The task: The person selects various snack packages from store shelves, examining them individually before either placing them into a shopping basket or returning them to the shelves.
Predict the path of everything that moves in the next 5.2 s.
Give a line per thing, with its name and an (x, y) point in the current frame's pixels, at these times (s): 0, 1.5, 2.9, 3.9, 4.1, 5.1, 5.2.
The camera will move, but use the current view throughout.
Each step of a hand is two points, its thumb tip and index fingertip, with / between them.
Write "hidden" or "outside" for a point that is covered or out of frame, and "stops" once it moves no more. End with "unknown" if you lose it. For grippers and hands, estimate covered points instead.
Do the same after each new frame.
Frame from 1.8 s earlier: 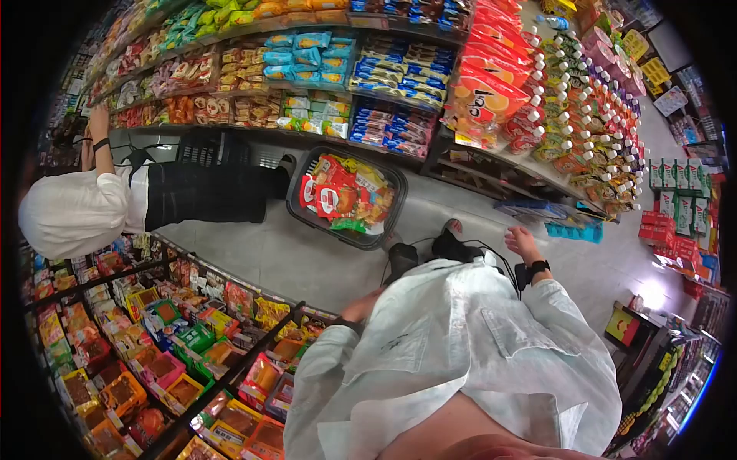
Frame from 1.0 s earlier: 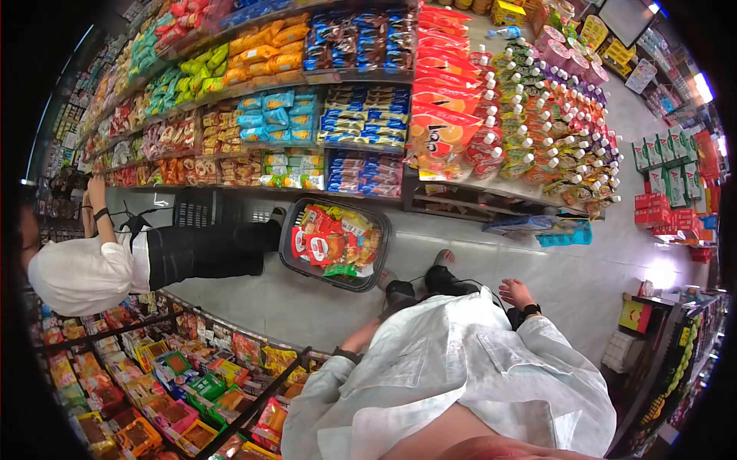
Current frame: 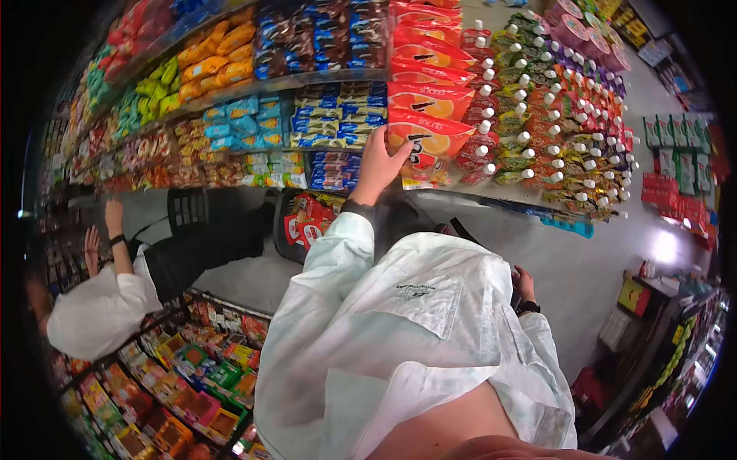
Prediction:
green and white konjac snack pouch: (339, 260) (339, 260) (328, 284) (265, 407) (276, 406) (312, 416) (315, 414)
left hand: (407, 146)/(387, 129) (388, 377)/(391, 382) (369, 387)/(368, 385) (272, 417)/(274, 418) (284, 416)/(286, 417) (322, 420)/(321, 419) (325, 421)/(322, 420)
right hand: (516, 267)/(513, 266) (443, 272)/(444, 272) (310, 280)/(309, 279) (246, 411)/(245, 411) (254, 410)/(254, 410) (288, 427)/(290, 429) (297, 426)/(298, 428)

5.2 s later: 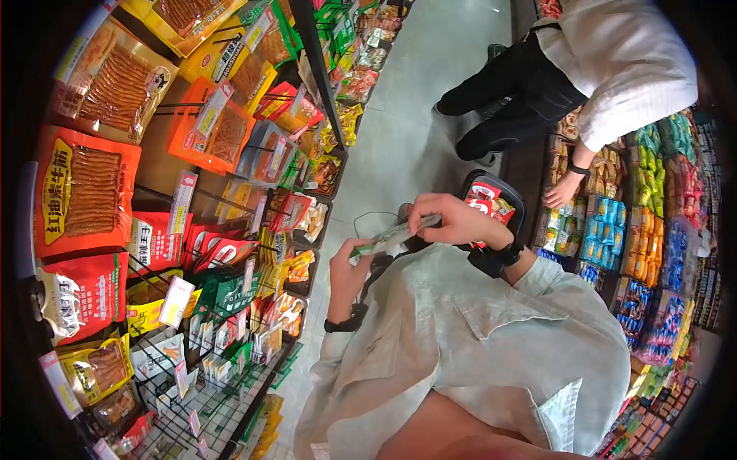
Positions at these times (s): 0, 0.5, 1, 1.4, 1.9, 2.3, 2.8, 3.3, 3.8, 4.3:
green and white konjac snack pouch: (391, 238) (397, 237) (427, 188) (420, 181) (327, 184) (251, 164) (274, 186) (306, 244) (266, 323) (266, 380)
left hand: (372, 251)/(368, 241) (389, 256)/(383, 239) (423, 205)/(411, 198) (416, 197)/(407, 202) (325, 199)/(321, 198) (250, 175)/(255, 170) (267, 201)/(264, 197) (308, 260)/(300, 257) (267, 339)/(268, 333) (261, 390)/(259, 385)
right hand: (427, 234)/(418, 232) (429, 231)/(423, 230) (447, 169)/(440, 168) (433, 154)/(431, 150) (367, 143)/(354, 118) (278, 143)/(273, 113) (275, 168)/(268, 161) (324, 235)/(313, 234) (283, 299)/(269, 291) (302, 306)/(299, 301)

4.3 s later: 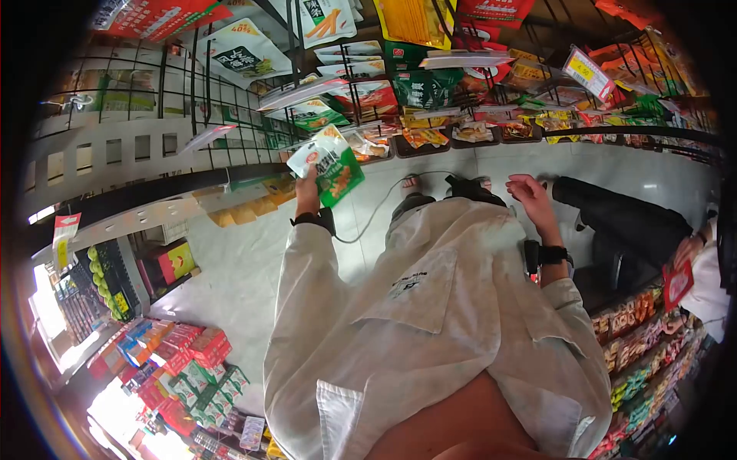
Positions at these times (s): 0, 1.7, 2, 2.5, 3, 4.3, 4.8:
green and white konjac snack pouch: (327, 166) (315, 134) (317, 128) (308, 127) stops
left hand: (315, 167)/(314, 161) (310, 156)/(308, 151) (312, 146)/(305, 140) (344, 201)/(346, 193) (374, 312)/(372, 307) (307, 302)/(311, 300) (313, 324)/(315, 321)
right hand: (513, 187)/(511, 180) (513, 210)/(510, 205) (513, 214)/(510, 208) (514, 225)/(510, 221) (488, 244)/(485, 243) (453, 317)/(451, 313) (444, 299)/(444, 297)

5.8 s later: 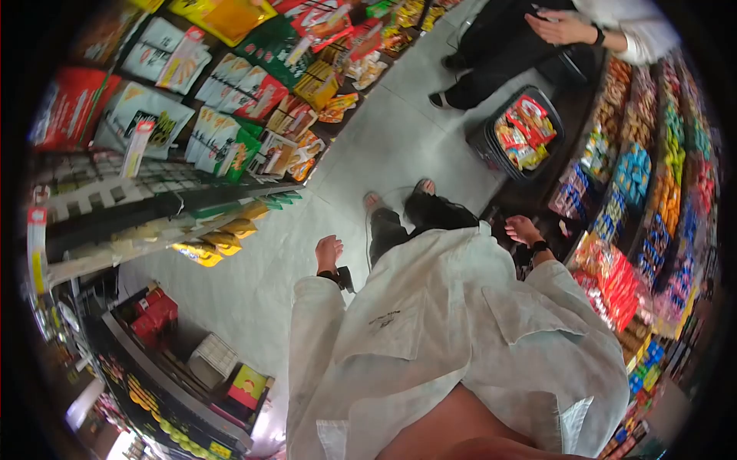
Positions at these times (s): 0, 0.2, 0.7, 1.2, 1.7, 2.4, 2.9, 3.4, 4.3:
red snack pouch with gold crown top: hidden hidden (533, 134) (533, 134) (533, 134) (539, 141) (530, 143) (550, 118) (559, 118)
red vegetarian roast duck pouch with white oval label: (529, 115) (529, 115) (529, 115) (529, 115) (529, 115) (526, 122) (532, 118) (557, 104) (563, 134)
left hand: (334, 236)/(335, 236) (343, 242)/(344, 242) (376, 252)/(375, 251) (458, 248)/(453, 251) (476, 265)/(470, 269) (447, 257)/(439, 254) (437, 286)/(432, 284) (442, 271)/(436, 270) (558, 154)/(545, 144)
right hand: (509, 219)/(505, 220) (508, 222)/(506, 222) (520, 170)/(516, 173) (509, 129)/(510, 130) (515, 122)/(521, 112) (526, 138)/(528, 126) (537, 132)/(534, 123) (559, 124)/(561, 116) (583, 160)/(578, 138)

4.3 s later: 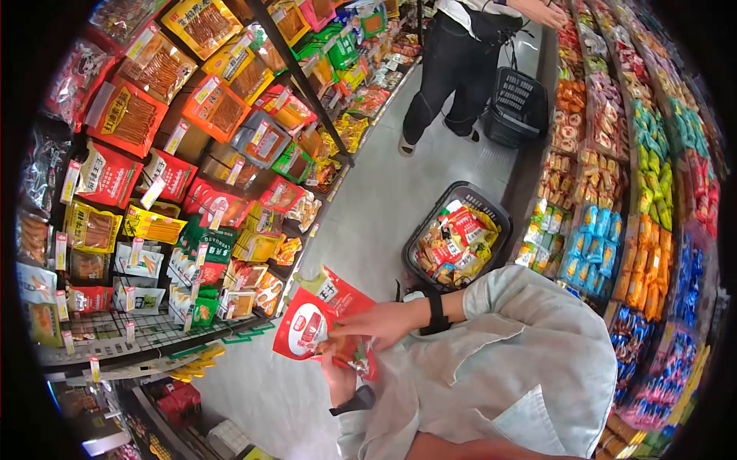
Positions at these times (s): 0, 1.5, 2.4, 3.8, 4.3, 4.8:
red snack pouch with gold crown top: (343, 301) (230, 259) (229, 213) (211, 245) (190, 265) (193, 301)
red vegetarian roast duck pouch with white oval label: (319, 332) (211, 323) (211, 265) (217, 278) (219, 291) (224, 337)
left hand: (331, 346)/(333, 331) (209, 337)/(210, 325) (184, 257)/(204, 267) (198, 273)/(199, 276) (191, 293)/(199, 290) (196, 331)/(206, 326)
right hand: (370, 344)/(336, 333) (212, 241)/(215, 241) (209, 199)/(213, 200) (198, 246)/(202, 244) (161, 251)/(165, 257) (170, 289)/(172, 287)

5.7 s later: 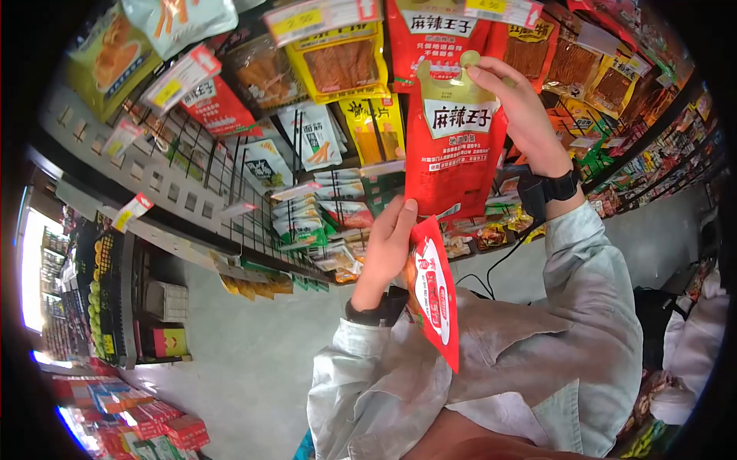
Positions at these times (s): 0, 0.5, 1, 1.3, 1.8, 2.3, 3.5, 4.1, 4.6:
red snack pouch with gold crown top: (454, 140) (490, 145) (516, 209) (468, 141) (453, 115) (465, 78) (449, 72) (427, 39) (435, 35)
red vegetarian roast duck pouch with white oval label: (432, 290) (414, 261) (398, 264) (389, 268) (389, 263) (420, 227) (419, 217) (441, 249) (428, 153)
left hand: (409, 201)/(420, 208) (414, 178)/(432, 194) (426, 207)/(448, 209) (422, 225)/(458, 220) (417, 218)/(455, 174) (447, 157)/(477, 168) (439, 157)/(467, 152) (412, 204)/(430, 206) (393, 143)/(400, 138)
right hand: (477, 71)/(467, 70) (537, 57)/(503, 57) (557, 114)/(537, 131) (504, 54)/(486, 66) (495, 31)/(479, 38) (502, 18)/(497, 4) (479, 23)/(478, 12) (463, 25)/(473, 16) (464, 108)/(453, 94)

